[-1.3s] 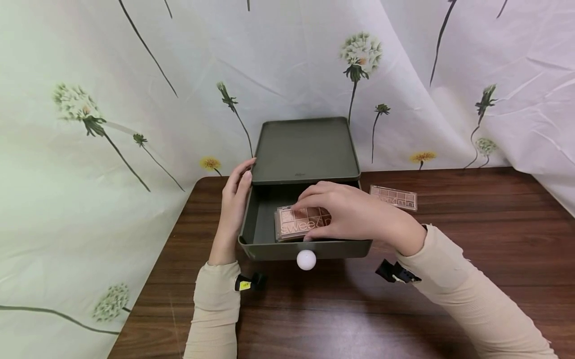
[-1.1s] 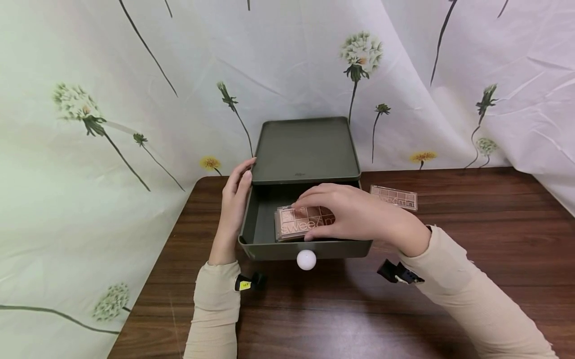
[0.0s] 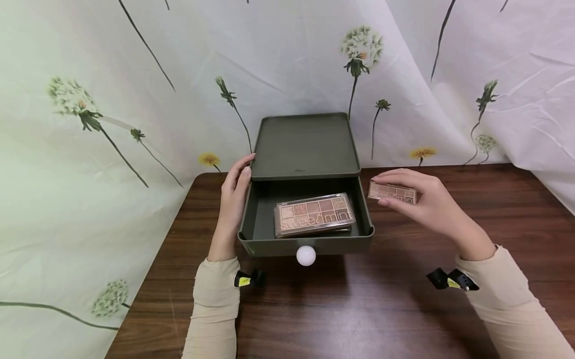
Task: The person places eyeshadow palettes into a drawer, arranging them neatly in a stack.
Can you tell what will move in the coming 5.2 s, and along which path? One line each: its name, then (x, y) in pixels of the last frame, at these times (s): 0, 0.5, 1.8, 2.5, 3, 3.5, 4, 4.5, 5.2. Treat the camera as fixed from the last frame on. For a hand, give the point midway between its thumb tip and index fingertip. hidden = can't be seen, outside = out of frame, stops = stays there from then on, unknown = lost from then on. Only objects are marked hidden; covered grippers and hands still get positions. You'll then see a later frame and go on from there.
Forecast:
clear-cased eyeshadow palette: (393, 193) (393, 193) (392, 194) (390, 193) (395, 197) (398, 193) (405, 193) (412, 195) (389, 198)
right hand: (368, 192) (375, 189) (377, 190) (374, 193) (379, 195) (384, 192) (389, 191) (394, 194) (372, 200)

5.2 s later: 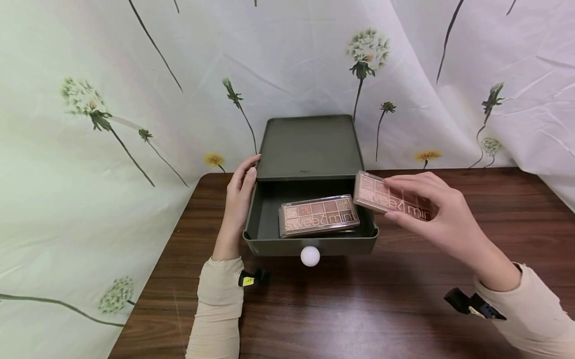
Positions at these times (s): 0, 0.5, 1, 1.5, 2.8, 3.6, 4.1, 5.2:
clear-cased eyeshadow palette: (394, 199) (355, 199) (324, 208) (316, 212) stops
dark green drawer with white knob: (310, 229) (310, 229) (310, 229) (310, 229) (310, 229) (310, 230) (310, 230) (311, 211)
right hand: (376, 201) (336, 201) (303, 214) (294, 219) (313, 265) (300, 261) (300, 258) (299, 232)

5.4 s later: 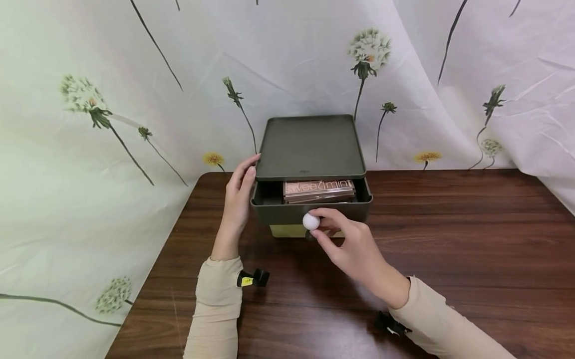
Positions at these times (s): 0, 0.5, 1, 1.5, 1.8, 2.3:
dark green drawer with white knob: (311, 205) (311, 197) (311, 192) stops
right hand: (300, 224) (299, 213) (297, 204) stops

